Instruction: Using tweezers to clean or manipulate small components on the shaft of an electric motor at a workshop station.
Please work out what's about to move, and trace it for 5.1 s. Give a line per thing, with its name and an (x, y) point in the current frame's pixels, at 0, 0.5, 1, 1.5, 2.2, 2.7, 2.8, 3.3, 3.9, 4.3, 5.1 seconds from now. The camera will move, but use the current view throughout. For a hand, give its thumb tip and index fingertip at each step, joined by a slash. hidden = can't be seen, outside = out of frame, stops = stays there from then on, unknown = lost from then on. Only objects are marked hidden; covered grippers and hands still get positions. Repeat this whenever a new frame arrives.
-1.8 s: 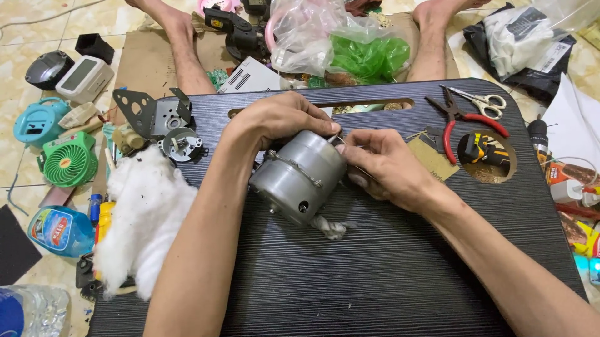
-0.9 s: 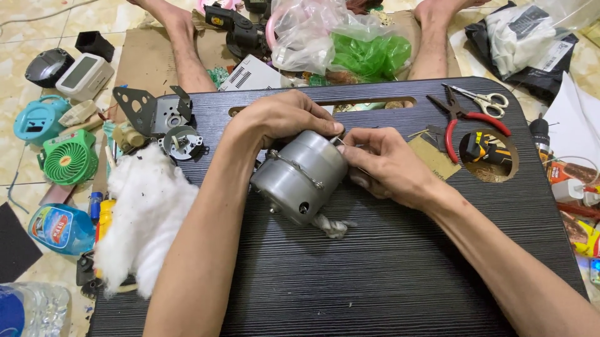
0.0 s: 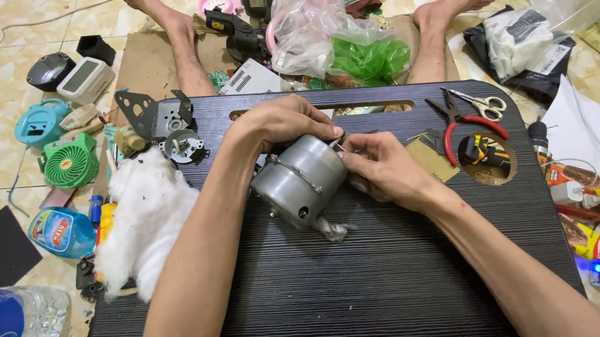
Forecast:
silver electric motor: (299, 180) (299, 178) (300, 177) (301, 177) (300, 180) (306, 177) (306, 176) (289, 135) (289, 124) stops
metal tweezers: (362, 172) (362, 170) (364, 172) (366, 168) (370, 162) (362, 150) (359, 149) (369, 154) (380, 170) (376, 164) (379, 143)
left hand: (331, 128)/(333, 129) (333, 127)/(332, 126) (337, 129)/(332, 127) (332, 123)/(334, 126) (294, 97)/(303, 91) (274, 153)/(274, 137) (277, 147)/(280, 130) (257, 69)/(265, 83) (285, 91)/(282, 77) (284, 88)/(294, 73) (279, 86)/(293, 72)
right hand: (340, 159)/(345, 167) (341, 147)/(344, 162) (344, 151)/(348, 164) (345, 145)/(348, 157) (353, 131)/(354, 144) (334, 138)/(336, 122) (336, 142)/(335, 121) (339, 144)/(348, 139) (372, 133)/(349, 137) (368, 141)/(356, 113) (350, 144)/(350, 135)

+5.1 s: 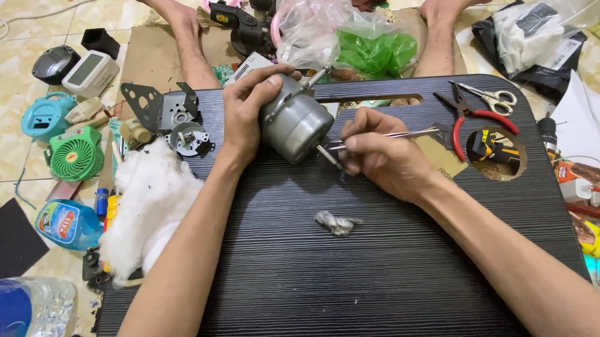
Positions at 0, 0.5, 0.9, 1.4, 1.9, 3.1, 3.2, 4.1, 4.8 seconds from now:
left hand: (282, 80)/(296, 67) (285, 77)/(299, 67) (283, 83)/(298, 68) (284, 84)/(299, 69) (294, 81)/(307, 69) (288, 84)/(305, 68) (288, 85)/(304, 68) (295, 91)/(304, 73) (294, 91)/(303, 72)
right hand: (353, 139)/(353, 131) (340, 142)/(341, 136) (340, 144)/(349, 141) (337, 145)/(350, 144) (336, 147)/(352, 147) (348, 156)/(356, 154) (349, 155)/(357, 152) (338, 170)/(357, 164) (338, 169)/(357, 164)

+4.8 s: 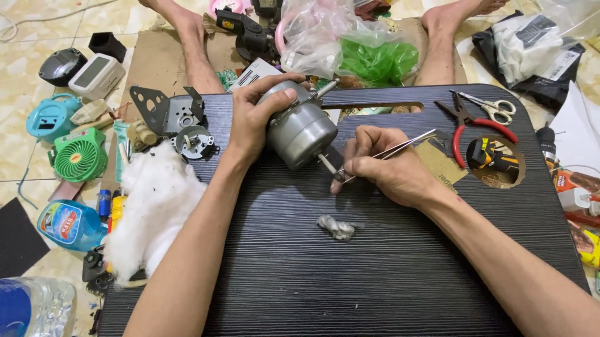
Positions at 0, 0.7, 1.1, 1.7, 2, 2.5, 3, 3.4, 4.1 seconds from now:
metal tweezers: (388, 153) (387, 150) (387, 150) (386, 152) (389, 150) (388, 151) (390, 151) (388, 151) (378, 144)
right hand: (341, 171)/(360, 168) (347, 165)/(364, 160) (348, 164)/(364, 160) (348, 164)/(365, 161) (351, 160)/(368, 157) (348, 166)/(364, 161) (348, 165)/(366, 161) (347, 165)/(365, 161) (337, 147)/(347, 148)

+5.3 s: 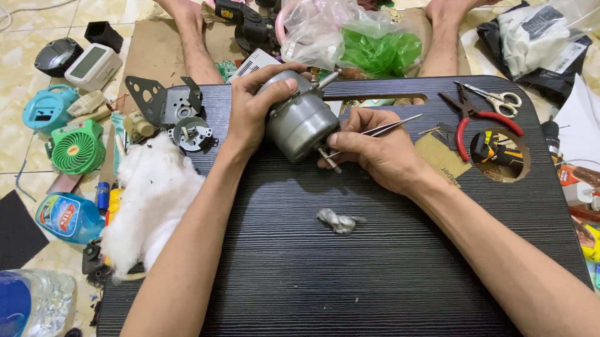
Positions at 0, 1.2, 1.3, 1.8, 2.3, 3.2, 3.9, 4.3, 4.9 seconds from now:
metal tweezers: (373, 133) (378, 138) (378, 138) (385, 141) (386, 133) (377, 147) (393, 130) (381, 142) (377, 169)
left hand: (294, 89)/(304, 67) (294, 91)/(304, 68) (294, 91)/(303, 68) (300, 86)/(308, 66) (278, 87)/(283, 75) (290, 94)/(292, 79) (298, 86)/(302, 69) (301, 86)/(309, 70) (300, 85)/(308, 70)
right hand: (335, 140)/(354, 141) (337, 142)/(354, 142) (336, 141)/(353, 142) (339, 141)/(354, 142) (363, 127)/(367, 118) (359, 131)/(358, 137) (385, 110)/(384, 119) (359, 135)/(352, 133) (333, 158)/(349, 162)

